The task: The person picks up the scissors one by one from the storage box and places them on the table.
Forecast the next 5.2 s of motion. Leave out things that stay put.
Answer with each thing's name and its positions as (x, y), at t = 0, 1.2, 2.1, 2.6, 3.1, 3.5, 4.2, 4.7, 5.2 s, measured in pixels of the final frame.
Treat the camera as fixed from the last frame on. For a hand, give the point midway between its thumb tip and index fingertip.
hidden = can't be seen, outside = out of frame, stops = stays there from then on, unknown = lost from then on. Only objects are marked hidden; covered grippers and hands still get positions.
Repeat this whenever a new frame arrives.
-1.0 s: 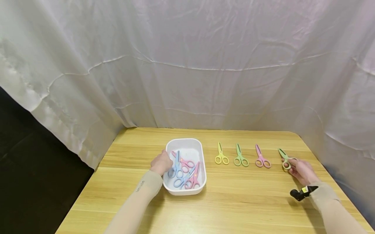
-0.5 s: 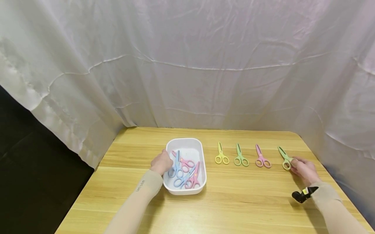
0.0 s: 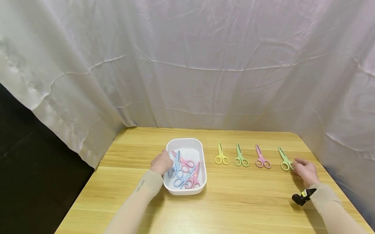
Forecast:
right hand: (295, 161) (284, 161) (286, 161) (286, 160) (286, 161) (285, 159) (272, 148) (248, 142) (220, 140)

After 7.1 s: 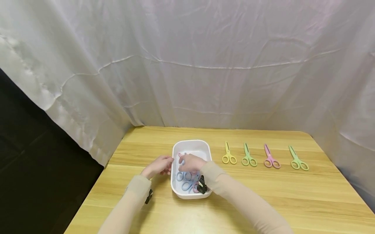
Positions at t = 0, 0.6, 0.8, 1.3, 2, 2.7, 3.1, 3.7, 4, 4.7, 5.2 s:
light blue scissors: (183, 173) (184, 171) (184, 171) (185, 171) (184, 167) (183, 160) (183, 157) (185, 156) (187, 156) (198, 155) (209, 159)
right hand: (181, 167) (179, 171) (180, 173) (181, 174) (180, 164) (182, 152) (182, 148) (184, 149) (185, 149) (197, 149) (209, 153)

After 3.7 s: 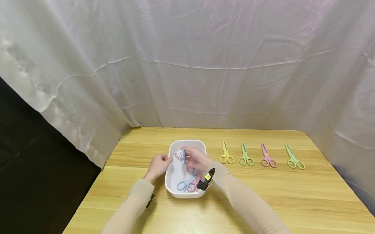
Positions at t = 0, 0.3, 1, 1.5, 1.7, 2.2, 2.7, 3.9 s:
light blue scissors: (183, 156) (185, 156) (195, 155) (207, 159) (212, 160) (220, 167) (226, 173) (233, 186)
right hand: (181, 150) (182, 150) (194, 149) (206, 153) (211, 155) (222, 162) (227, 168) (231, 180)

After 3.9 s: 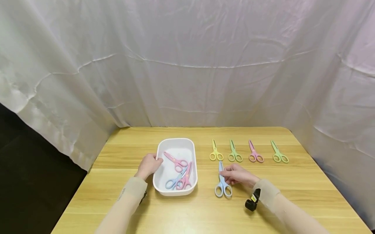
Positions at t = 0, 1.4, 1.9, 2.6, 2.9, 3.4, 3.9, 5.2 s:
light blue scissors: (223, 182) (220, 184) (219, 183) (218, 183) (218, 183) (218, 184) (215, 178) (215, 178)
right hand: (221, 176) (222, 181) (222, 180) (221, 182) (221, 182) (222, 179) (219, 172) (185, 152)

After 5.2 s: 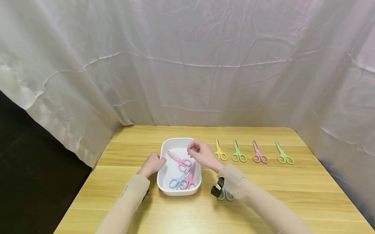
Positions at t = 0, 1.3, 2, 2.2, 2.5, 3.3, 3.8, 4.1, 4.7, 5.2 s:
right hand: (189, 151) (176, 142) (179, 150) (178, 152) (177, 156) (178, 160) stops

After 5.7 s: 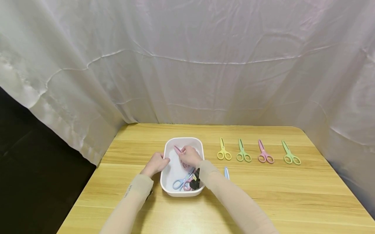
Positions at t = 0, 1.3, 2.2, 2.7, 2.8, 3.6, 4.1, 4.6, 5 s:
light pink scissors: (183, 157) (180, 152) (190, 146) (201, 148) (204, 148) (225, 154) (236, 160) (243, 170) (247, 176)
right hand: (182, 155) (179, 148) (189, 143) (200, 144) (203, 145) (224, 151) (234, 157) (241, 165) (245, 170)

